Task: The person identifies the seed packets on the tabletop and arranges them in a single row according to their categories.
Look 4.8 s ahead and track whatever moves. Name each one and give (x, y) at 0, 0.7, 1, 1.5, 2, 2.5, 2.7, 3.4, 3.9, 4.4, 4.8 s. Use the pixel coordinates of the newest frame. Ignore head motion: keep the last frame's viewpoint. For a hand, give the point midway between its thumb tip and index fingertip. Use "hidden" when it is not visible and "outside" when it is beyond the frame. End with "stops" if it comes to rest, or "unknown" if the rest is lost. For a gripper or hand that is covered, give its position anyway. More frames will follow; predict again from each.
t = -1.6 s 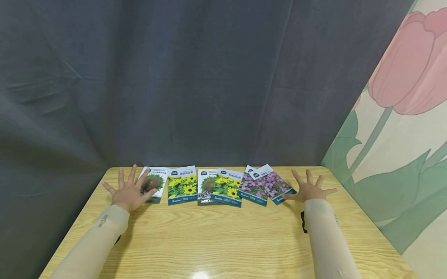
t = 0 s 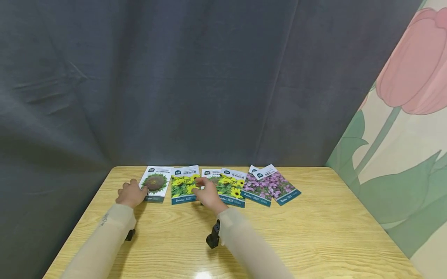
white sunflower seed packet: (156, 184) (156, 184) (156, 183) (153, 186) (151, 192) (149, 197) (149, 198) (144, 211) (139, 219) (132, 224) (131, 224)
left hand: (144, 185) (145, 190) (145, 191) (143, 193) (137, 199) (135, 205) (135, 207) (130, 222) (123, 227) (116, 231) (114, 233)
right hand: (198, 185) (172, 198) (171, 198) (170, 200) (169, 204) (167, 207) (167, 210) (164, 220) (157, 229) (149, 234) (148, 235)

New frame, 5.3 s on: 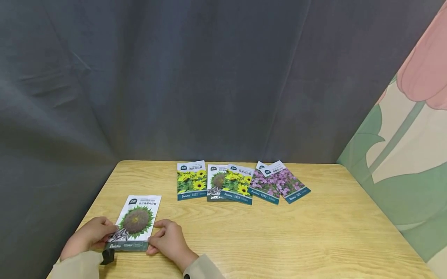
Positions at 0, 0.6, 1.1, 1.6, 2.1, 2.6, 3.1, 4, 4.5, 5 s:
white sunflower seed packet: (218, 181) (218, 181) (218, 181) (218, 181) (218, 181) (218, 181) (218, 181) (217, 182) (216, 181) (208, 180)
left hand: (120, 229) (119, 227) (121, 217) (140, 205) (175, 199) (200, 194) (214, 190) (216, 188) (214, 188) (208, 185)
right hand: (154, 232) (155, 232) (157, 230) (187, 212) (215, 200) (227, 199) stops

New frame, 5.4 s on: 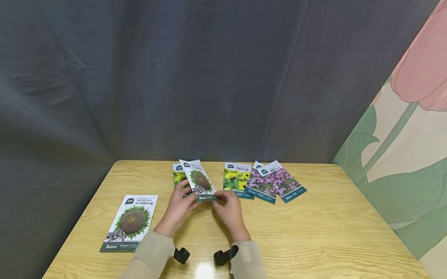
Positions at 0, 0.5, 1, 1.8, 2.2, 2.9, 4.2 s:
white sunflower seed packet: (199, 181) (195, 183) (201, 190) (190, 203) (182, 210) (173, 219) (167, 225)
left hand: (197, 186) (189, 189) (191, 196) (180, 198) (172, 202) (161, 212) (155, 219)
right hand: (219, 198) (213, 198) (220, 195) (210, 205) (204, 211) (195, 216) (189, 220)

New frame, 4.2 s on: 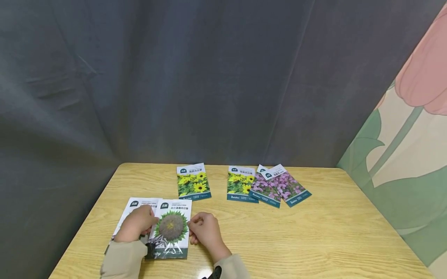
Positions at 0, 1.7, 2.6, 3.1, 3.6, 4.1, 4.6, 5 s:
left hand: (160, 222) (164, 216) (180, 200) (186, 197) (188, 191) stops
right hand: (193, 223) (195, 222) (208, 208) (215, 202) (214, 194) (215, 192) (214, 188) (216, 187)

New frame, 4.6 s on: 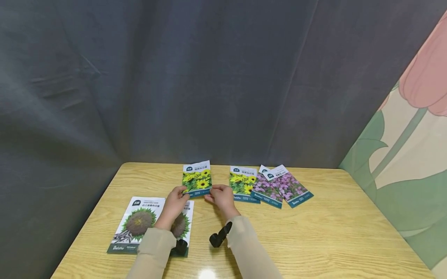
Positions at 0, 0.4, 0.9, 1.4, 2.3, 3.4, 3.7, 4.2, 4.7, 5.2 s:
yellow flower seed packet: (197, 179) (199, 180) (197, 184) (191, 196) (206, 220) (209, 221) (208, 217) (202, 220) stops
left hand: (192, 190) (190, 188) (185, 186) (180, 186) (195, 208) stops
right hand: (216, 188) (218, 188) (220, 198) (216, 208) (226, 196) (230, 198) (231, 197) (225, 199) (225, 203) (223, 205)

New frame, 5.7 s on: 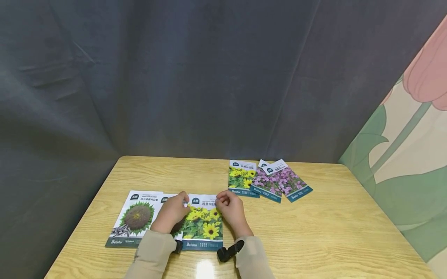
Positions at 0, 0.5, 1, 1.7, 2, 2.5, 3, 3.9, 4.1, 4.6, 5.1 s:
yellow flower seed packet: (242, 178) (242, 178) (242, 178) (242, 178) (242, 178) (241, 178) (241, 177) (232, 182) (233, 186) (234, 196) (237, 210)
left hand: (195, 206) (205, 199) (227, 189) (237, 187) (237, 187) (237, 186) (236, 187) (222, 187) (223, 193) (224, 209) (224, 228)
right hand: (222, 199) (241, 191) (256, 191) (258, 192) (259, 192) (261, 192) (262, 190) (254, 190) (254, 191) (254, 194) (256, 198)

